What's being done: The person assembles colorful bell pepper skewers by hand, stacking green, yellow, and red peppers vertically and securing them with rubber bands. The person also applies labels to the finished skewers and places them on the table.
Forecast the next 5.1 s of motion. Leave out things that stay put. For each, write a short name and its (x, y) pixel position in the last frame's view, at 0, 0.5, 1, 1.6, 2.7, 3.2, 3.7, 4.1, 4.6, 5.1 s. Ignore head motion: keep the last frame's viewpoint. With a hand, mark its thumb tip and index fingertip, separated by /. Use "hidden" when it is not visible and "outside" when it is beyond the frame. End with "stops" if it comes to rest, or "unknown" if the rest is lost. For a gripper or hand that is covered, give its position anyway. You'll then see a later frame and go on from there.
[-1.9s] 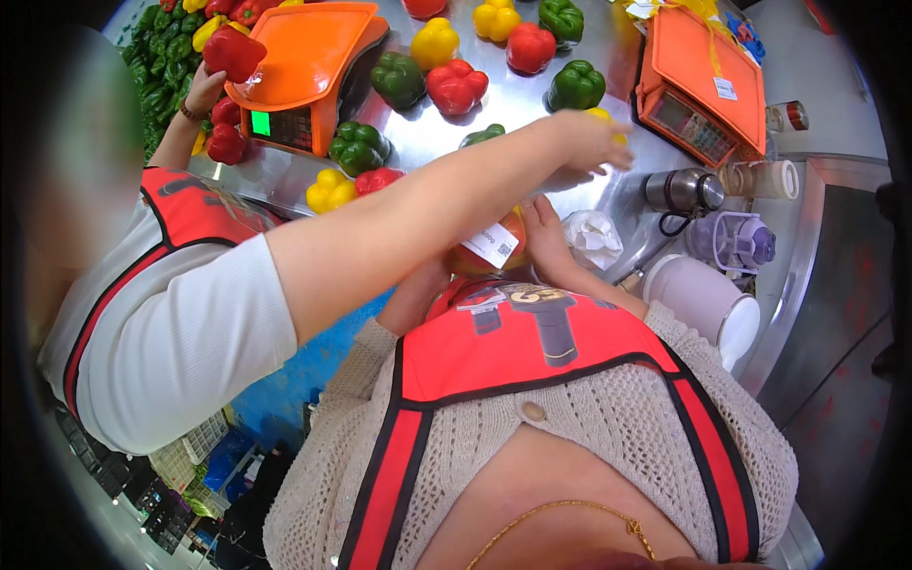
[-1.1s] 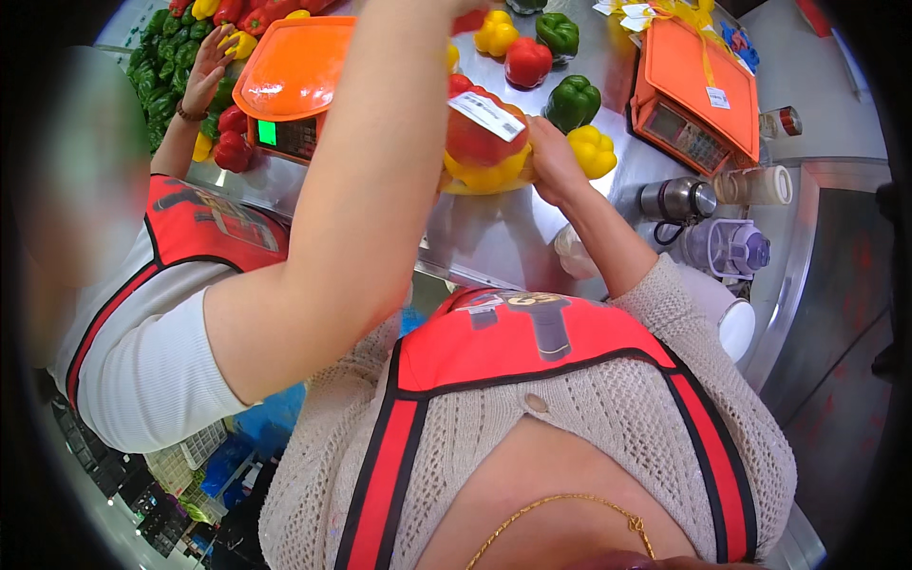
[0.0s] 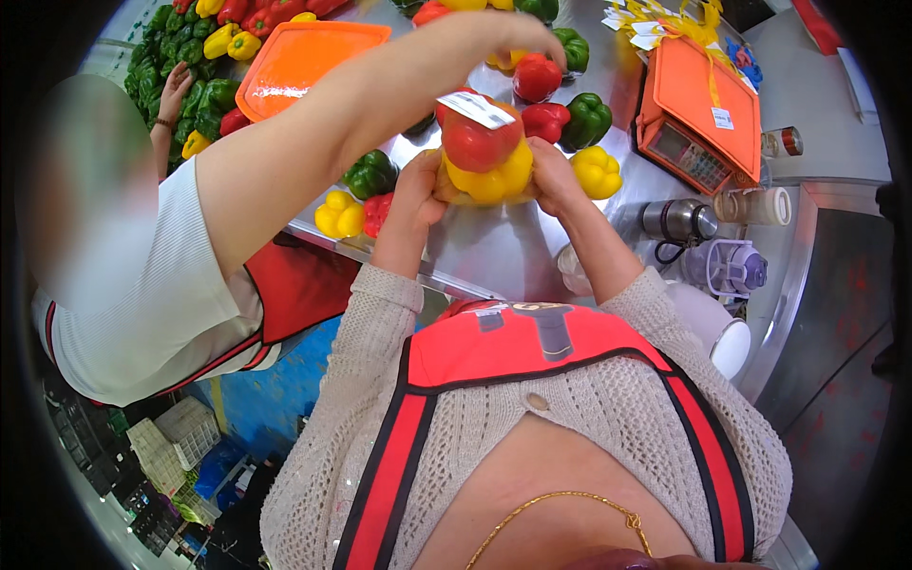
net pack of red, yellow and green peppers: (484, 150) (500, 156) (489, 172) (474, 172) (498, 191) (501, 224) (481, 218) (493, 262) (485, 253) (479, 243)
left hand: (446, 144)/(458, 141) (449, 141)/(451, 147) (457, 173)/(466, 180) (473, 167)/(463, 154) (486, 150)/(464, 149) (538, 181)/(552, 121) (566, 88)/(556, 26) (511, 286)/(507, 224) (505, 276)/(496, 230) (482, 277)/(480, 211)
right hand: (516, 140)/(506, 143) (526, 144)/(522, 146) (512, 169)/(506, 166) (499, 172)/(501, 169) (591, 94)/(591, 85) (549, 148)/(553, 159) (574, 81)/(551, 104) (549, 169)/(542, 177) (548, 164)/(542, 173) (547, 166)/(542, 168)

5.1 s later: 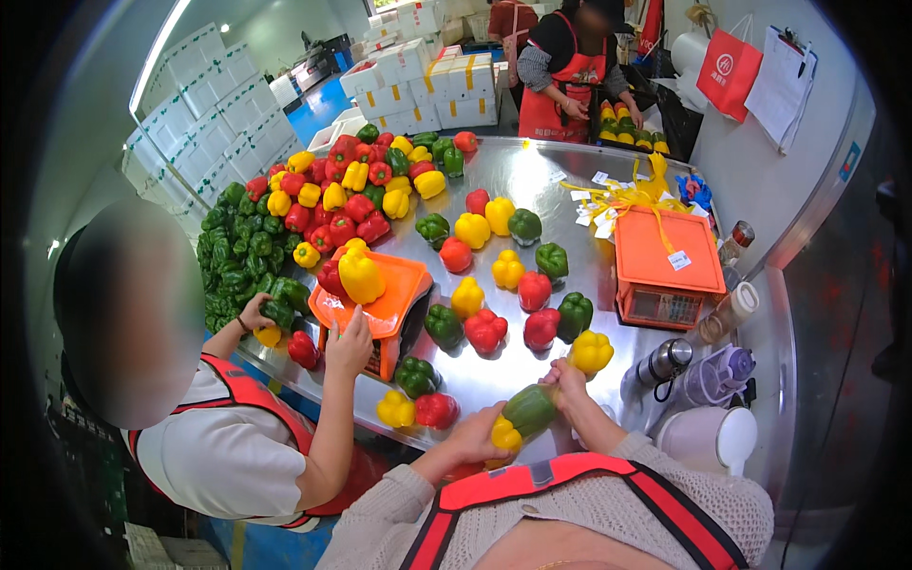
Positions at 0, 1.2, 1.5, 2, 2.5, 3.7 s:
net pack of red, yellow and green peppers: (509, 430) (512, 431) (509, 426) (510, 431) (506, 435) (520, 412)
left hand: (513, 453)/(506, 403) (504, 464)/(492, 413) (512, 458)/(488, 409) (538, 419)/(504, 337) (512, 398)/(515, 378) (520, 379)/(518, 375)
right hand: (556, 360)/(553, 363) (561, 348)/(556, 356) (562, 337)/(557, 344) (495, 355)/(488, 363) (495, 402)/(494, 392) (527, 352)/(525, 354)

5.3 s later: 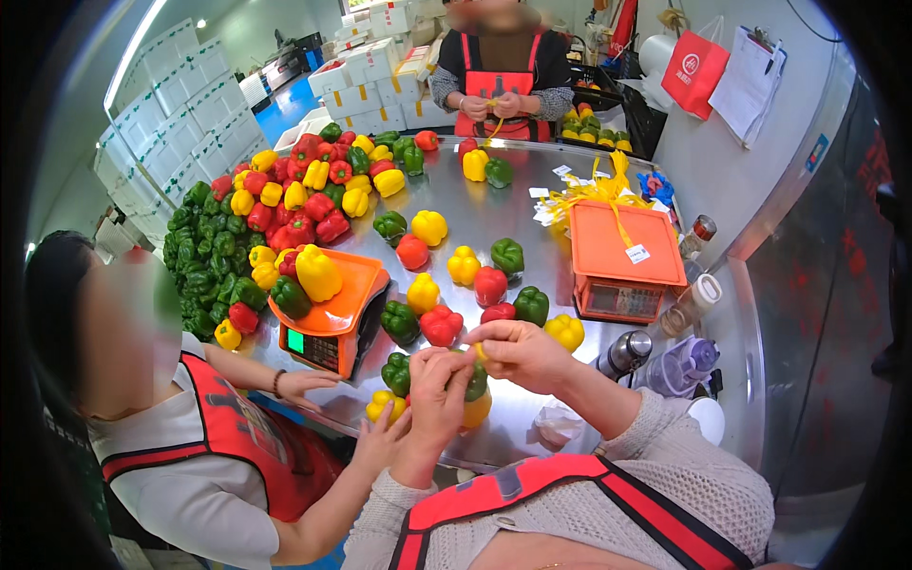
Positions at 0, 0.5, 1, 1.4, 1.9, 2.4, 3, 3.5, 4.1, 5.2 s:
net pack of red, yellow and green peppers: (475, 402) (463, 406) (460, 402) (464, 407) (461, 404) (455, 401) (453, 399) (454, 406) (457, 403) (456, 414)
left hand: (470, 369)/(466, 363) (460, 369)/(455, 364) (449, 365)/(444, 359) (453, 377)/(457, 371) (445, 376)/(438, 369) (443, 346)/(439, 355) (432, 345)/(431, 351) (434, 360)/(430, 362) (430, 359)/(426, 349) (425, 367)/(425, 362)
right hand: (478, 349)/(464, 345) (460, 346)/(465, 345) (454, 353)/(443, 334) (433, 351)/(435, 345) (440, 349)/(437, 342) (447, 348)/(450, 341) (467, 366)/(449, 325) (440, 358)/(436, 348) (446, 355)/(444, 348) (435, 363)/(426, 355)

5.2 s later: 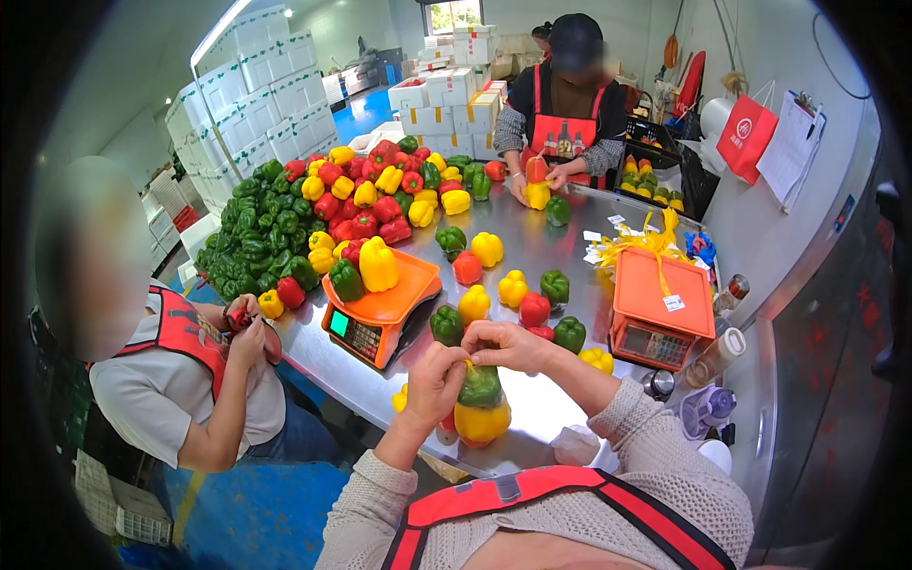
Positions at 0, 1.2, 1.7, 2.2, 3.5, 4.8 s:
net pack of red, yellow and green peppers: (482, 413) (480, 416) (481, 418) (487, 414) (472, 393) (566, 206)
left hand: (464, 363)/(465, 357) (456, 379)/(462, 374) (468, 374)/(463, 370) (462, 372)/(457, 369) (444, 329)/(456, 331) (477, 396)/(485, 395)
right hand: (474, 362)/(467, 353) (471, 369)/(470, 363) (470, 351)/(474, 339) (463, 360)/(460, 350) (483, 397)/(480, 358) (671, 271)/(676, 273)

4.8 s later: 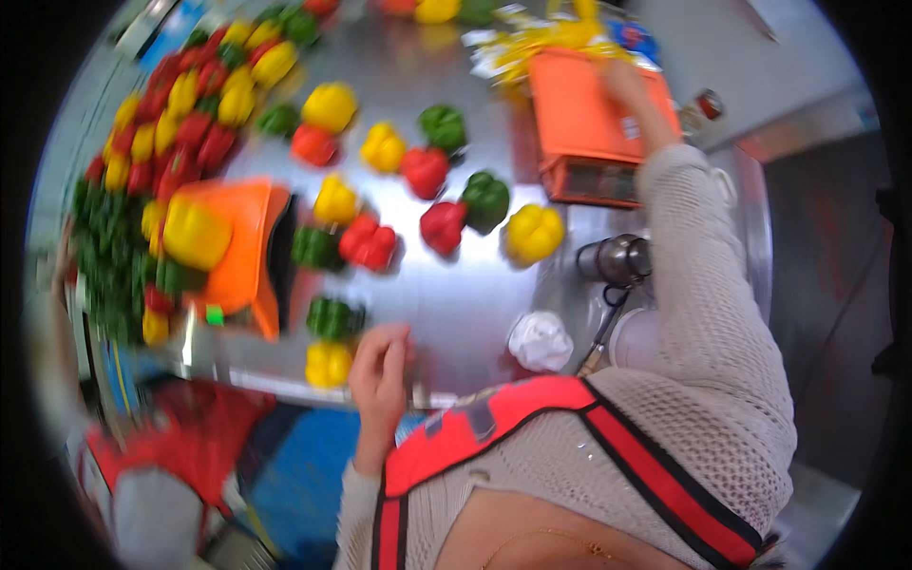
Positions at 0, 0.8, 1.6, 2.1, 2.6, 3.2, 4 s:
yellow mesh bag with label: hidden (371, 102) (391, 386) (384, 411) (360, 405) (355, 413) (423, 399)
left hand: (396, 343)/(405, 337) (323, 388)/(319, 359) (400, 390)/(411, 387) (362, 408)/(356, 403) (309, 401)/(321, 398) (310, 409)/(318, 396) (417, 415)/(419, 401)
right hand: (605, 69)/(611, 70) (438, 171)/(439, 172) (395, 389)/(374, 376) (393, 379)/(384, 372) (406, 395)/(402, 387) (394, 398)/(393, 394) (410, 352)/(401, 353)

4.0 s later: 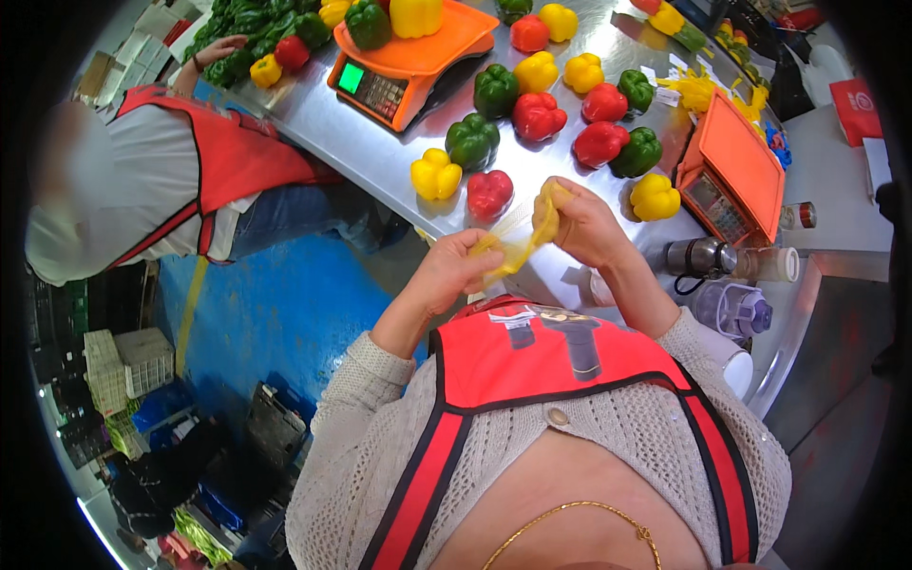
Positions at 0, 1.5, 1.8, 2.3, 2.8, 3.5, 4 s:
yellow mesh bag with label: (519, 242) (495, 213) (496, 215) (435, 165) (435, 184) (458, 102) (464, 111)
red bell pepper: (489, 194) (489, 200) (493, 199) (433, 153) (432, 169) (456, 81) (464, 94)
yellow bell pepper: (436, 174) (436, 174) (436, 174) (438, 185) (437, 199) (460, 125) (464, 134)
left hand: (497, 256)/(504, 249) (459, 193)/(465, 200) (463, 194)/(464, 196) (406, 132)/(416, 142) (405, 154)/(420, 154) (426, 76)/(438, 82) (425, 89)/(442, 94)
right hand: (550, 187)/(535, 187) (508, 168)/(502, 174) (514, 179)/(505, 177) (462, 138)/(466, 143) (462, 163)/(463, 172) (485, 93)/(482, 99) (489, 98)/(496, 109)

